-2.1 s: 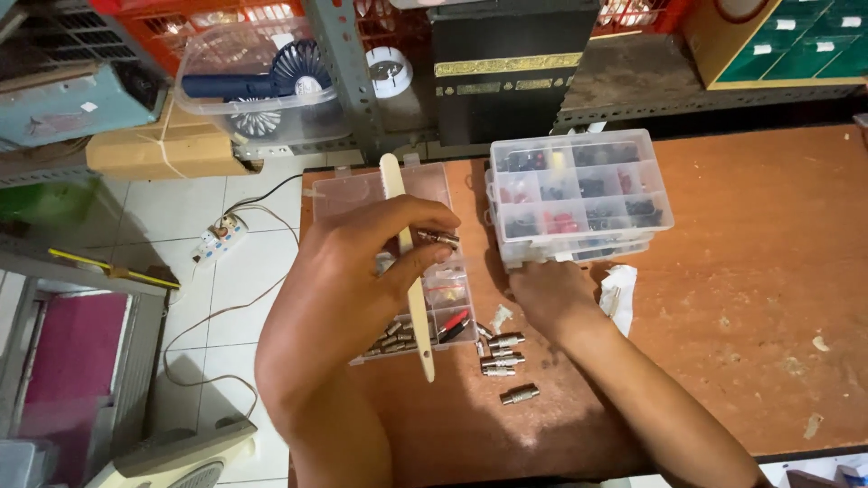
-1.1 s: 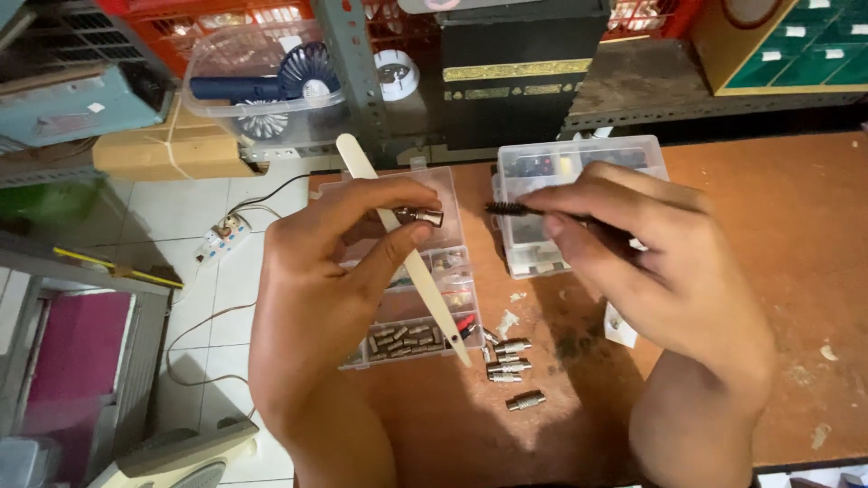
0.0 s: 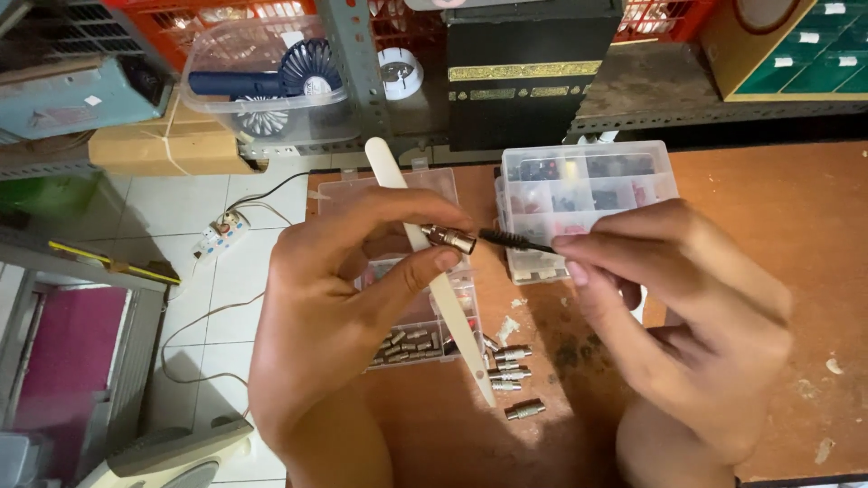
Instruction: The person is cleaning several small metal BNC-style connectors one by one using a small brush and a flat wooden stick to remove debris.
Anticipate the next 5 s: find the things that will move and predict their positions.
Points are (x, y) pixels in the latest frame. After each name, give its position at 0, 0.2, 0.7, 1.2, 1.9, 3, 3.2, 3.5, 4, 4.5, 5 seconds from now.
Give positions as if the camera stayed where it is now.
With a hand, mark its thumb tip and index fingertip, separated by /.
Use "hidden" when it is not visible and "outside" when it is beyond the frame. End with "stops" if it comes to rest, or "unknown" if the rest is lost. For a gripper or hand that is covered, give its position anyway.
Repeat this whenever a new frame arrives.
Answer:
white toothbrush: (431, 268) (432, 271) (427, 260) (426, 249) (424, 249) (424, 247) (424, 247) (427, 270) (416, 260) stops
small black spiral brush: (540, 247) (535, 256) (542, 254) (563, 251) (545, 242) (539, 236) (533, 244) (538, 247) (529, 262) stops
right hand: (572, 263)/(573, 243) (567, 263)/(569, 248) (574, 262)/(586, 255) (548, 261)/(585, 238) (536, 250)/(550, 247) (543, 244)/(554, 233) (539, 255)/(544, 245) (540, 253)/(559, 240) (538, 262)/(563, 278) (534, 265)/(545, 255) (535, 258)/(546, 258)

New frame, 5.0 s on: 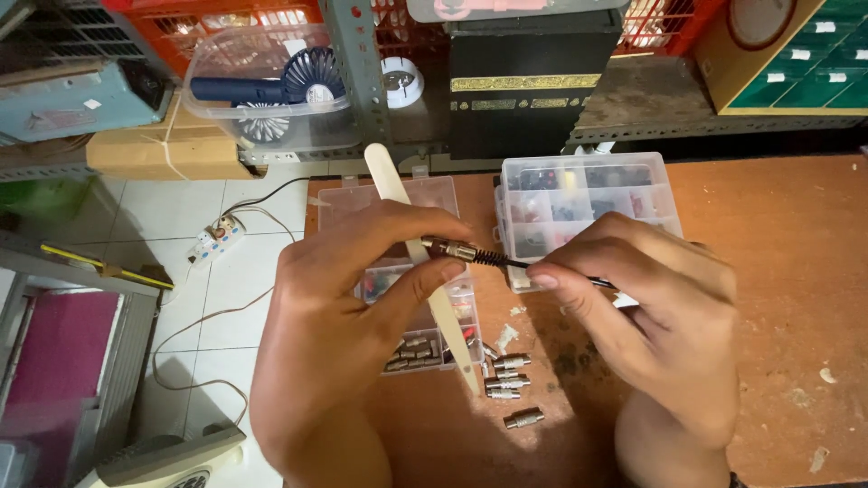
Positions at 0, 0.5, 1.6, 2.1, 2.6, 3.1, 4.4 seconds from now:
white toothbrush: (423, 266) (419, 273) (415, 277) (461, 281) (442, 280) (440, 267) (633, 157)
small black spiral brush: (536, 268) (538, 260) (557, 229) (524, 245) (567, 191) (553, 231) (559, 233)
metal connector with spring end: (453, 248) (450, 246) (453, 237) (499, 266) (477, 250) (481, 244) (387, 250)
left hand: (462, 260)/(463, 236) (471, 258)/(464, 237) (467, 256)/(451, 209) (505, 297)/(488, 260) (489, 280)/(471, 241) (484, 263)/(474, 236) (380, 263)/(398, 242)
right hand: (539, 269)/(548, 269) (541, 271)/(544, 260) (573, 246)/(548, 247) (513, 263)/(522, 262) (577, 223)/(558, 214) (580, 240)/(564, 233) (629, 212)/(592, 175)

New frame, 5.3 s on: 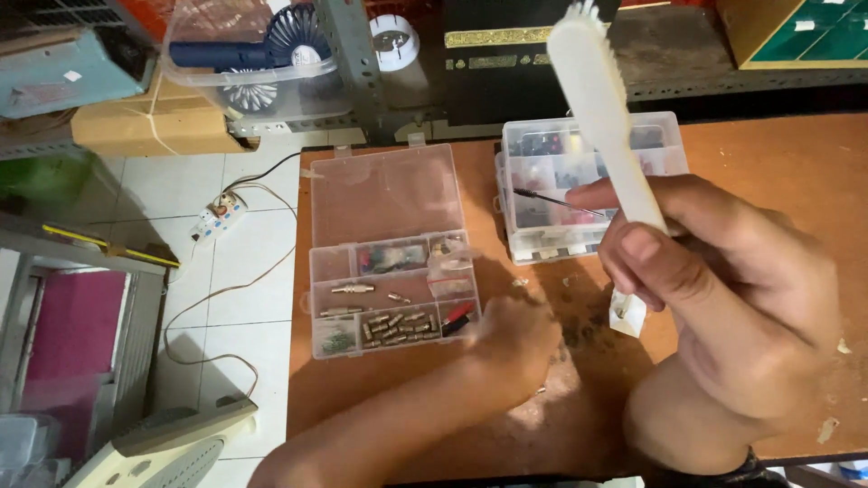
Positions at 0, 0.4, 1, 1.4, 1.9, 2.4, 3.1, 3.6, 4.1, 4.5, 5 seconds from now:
white toothbrush: (624, 169) (636, 177) (608, 198) (595, 203) (585, 215) (608, 192) (606, 197) (600, 236) (674, 203) (674, 156) (632, 174)
knurled metal connector: hidden hidden (466, 149) (517, 153) (513, 156) (508, 191) (512, 198) (527, 185) (520, 171) (506, 164) (502, 162)
left hand: (524, 358)/(527, 361) (506, 311)/(513, 323) (470, 177)/(467, 127) (497, 199)/(518, 135) (501, 210)/(536, 118) (518, 216)/(533, 116) (544, 236)/(535, 139) (512, 227)/(550, 141) (515, 208)/(515, 145) (501, 190)/(499, 141) (496, 178)/(508, 134)
right hand: (638, 242)/(600, 200) (655, 247)/(606, 211) (633, 230)/(601, 189) (619, 220)/(592, 201) (601, 230)/(583, 219) (621, 207)/(593, 184) (619, 213)/(600, 200) (618, 244)/(596, 212) (666, 231)/(657, 192) (666, 196)/(639, 175) (639, 192)/(618, 186)

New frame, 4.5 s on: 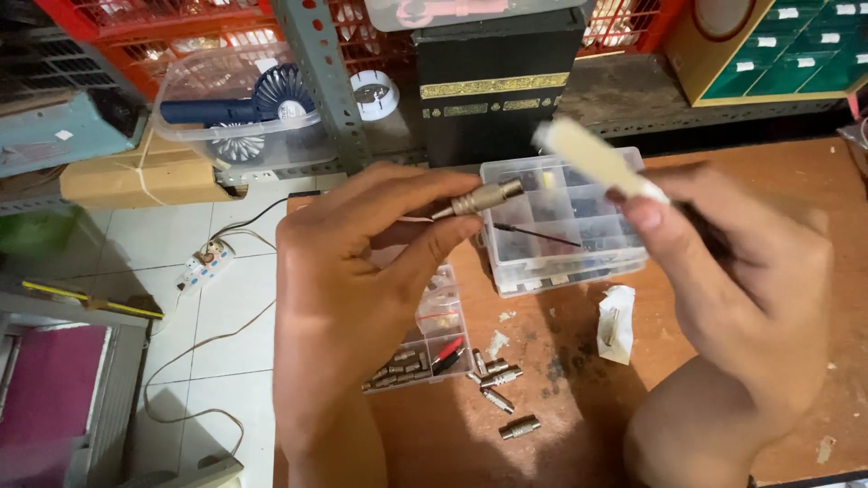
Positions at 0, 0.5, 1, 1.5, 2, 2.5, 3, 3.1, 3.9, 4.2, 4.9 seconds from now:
white toothbrush: (635, 186) (599, 203) (588, 245) (584, 235) (579, 248) (587, 238) (589, 235) (577, 269) (598, 223) (599, 229) (587, 277)
knurled metal connector: (480, 199) (475, 197) (472, 199) (485, 211) (493, 216) (489, 240) (493, 219) (494, 222) (496, 230) (498, 236) (502, 240)
left hand: (477, 223)/(471, 178) (470, 212)/(479, 172) (466, 211)/(483, 145) (477, 228)/(490, 151) (475, 273)/(506, 168) (514, 285)/(511, 178) (504, 274)/(499, 169) (504, 286)/(491, 166) (503, 276)/(518, 177) (501, 287)/(511, 179) (506, 301)/(509, 190)
right hand: (631, 223)/(605, 204) (606, 220)/(588, 215) (597, 260)/(586, 262) (585, 254)/(575, 227) (583, 270)/(569, 247) (589, 255)/(569, 240) (587, 255)/(570, 244) (582, 279)/(566, 260) (600, 246)/(579, 236) (601, 252)/(582, 241) (598, 285)/(573, 271)

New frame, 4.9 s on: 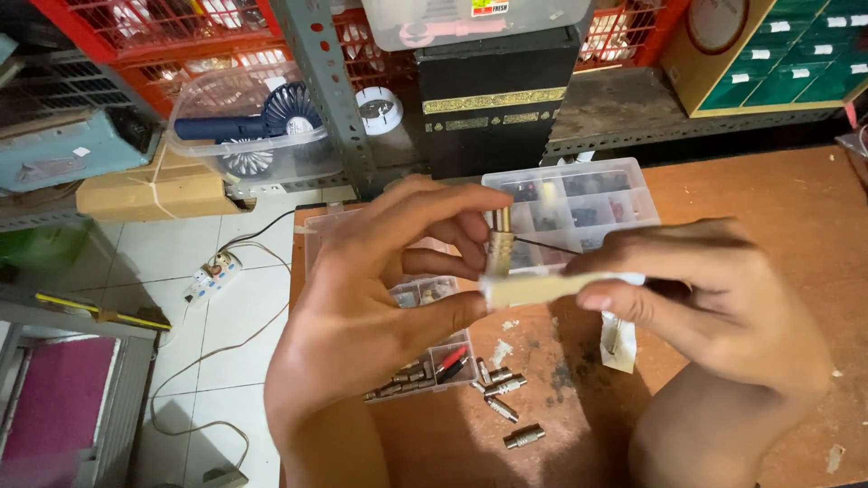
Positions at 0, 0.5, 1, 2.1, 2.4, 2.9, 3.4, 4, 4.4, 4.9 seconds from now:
white toothbrush: (583, 283) (591, 242) (581, 289) (593, 251) (591, 235) (588, 224) (585, 236) (569, 251) (572, 254) (576, 251)
knurled metal connector: (499, 248) (495, 261) (490, 247) (488, 251) (471, 231) (455, 202) (459, 217) (458, 218) (471, 213) (480, 214)
left hand: (504, 307)/(505, 200) (496, 318)/(495, 206) (480, 309)/(491, 194) (475, 287)/(506, 217) (491, 254)/(493, 195) (471, 214)/(478, 169) (468, 218)/(434, 176) (453, 218)/(455, 178) (468, 230)/(446, 209) (460, 220)/(455, 215)
right hand: (594, 292)/(570, 278) (598, 268)/(576, 252) (591, 299)/(571, 290) (600, 268)/(585, 271) (593, 252)/(575, 259) (590, 239)/(587, 253) (585, 250)/(568, 262) (571, 266)/(570, 273) (573, 270)/(574, 274) (572, 267)/(574, 263)

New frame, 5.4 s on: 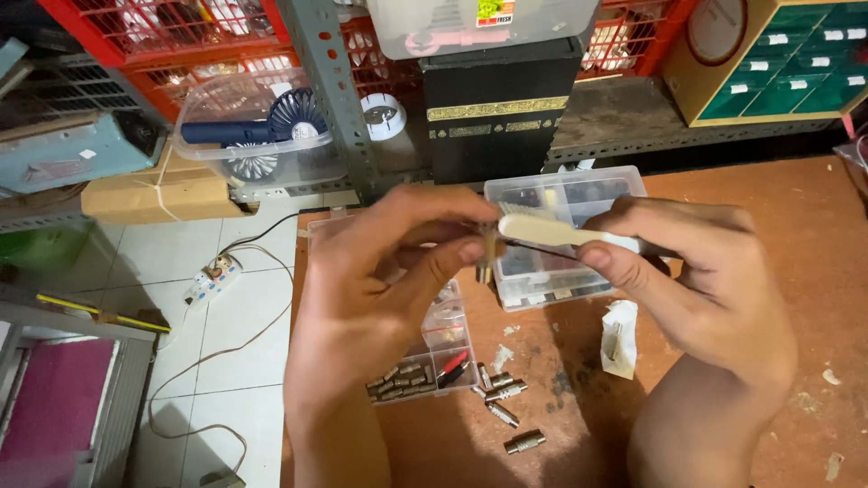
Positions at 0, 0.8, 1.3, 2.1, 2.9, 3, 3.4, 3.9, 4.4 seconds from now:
white toothbrush: (591, 239) (573, 255) (573, 243) (583, 241) (581, 250) (584, 246) (582, 247) (571, 269) (581, 244)
knurled metal connector: (486, 248) (482, 228) (478, 222) (489, 237) (482, 243) (485, 239) (483, 227) (488, 227) (499, 236)
left hand: (479, 242)/(488, 202) (470, 244)/(507, 180) (464, 249)/(510, 180) (510, 275)/(509, 191) (465, 242)/(512, 195) (462, 240)/(509, 191) (480, 246)/(503, 193) (469, 238)/(515, 194) (502, 266)/(509, 190)
right hand: (585, 262)/(567, 259) (574, 269)/(567, 277) (575, 263)/(556, 268) (581, 261)/(564, 269) (586, 265)/(571, 274) (586, 262)/(566, 271) (581, 264)/(564, 272) (574, 282)/(560, 281) (582, 262)/(566, 266)

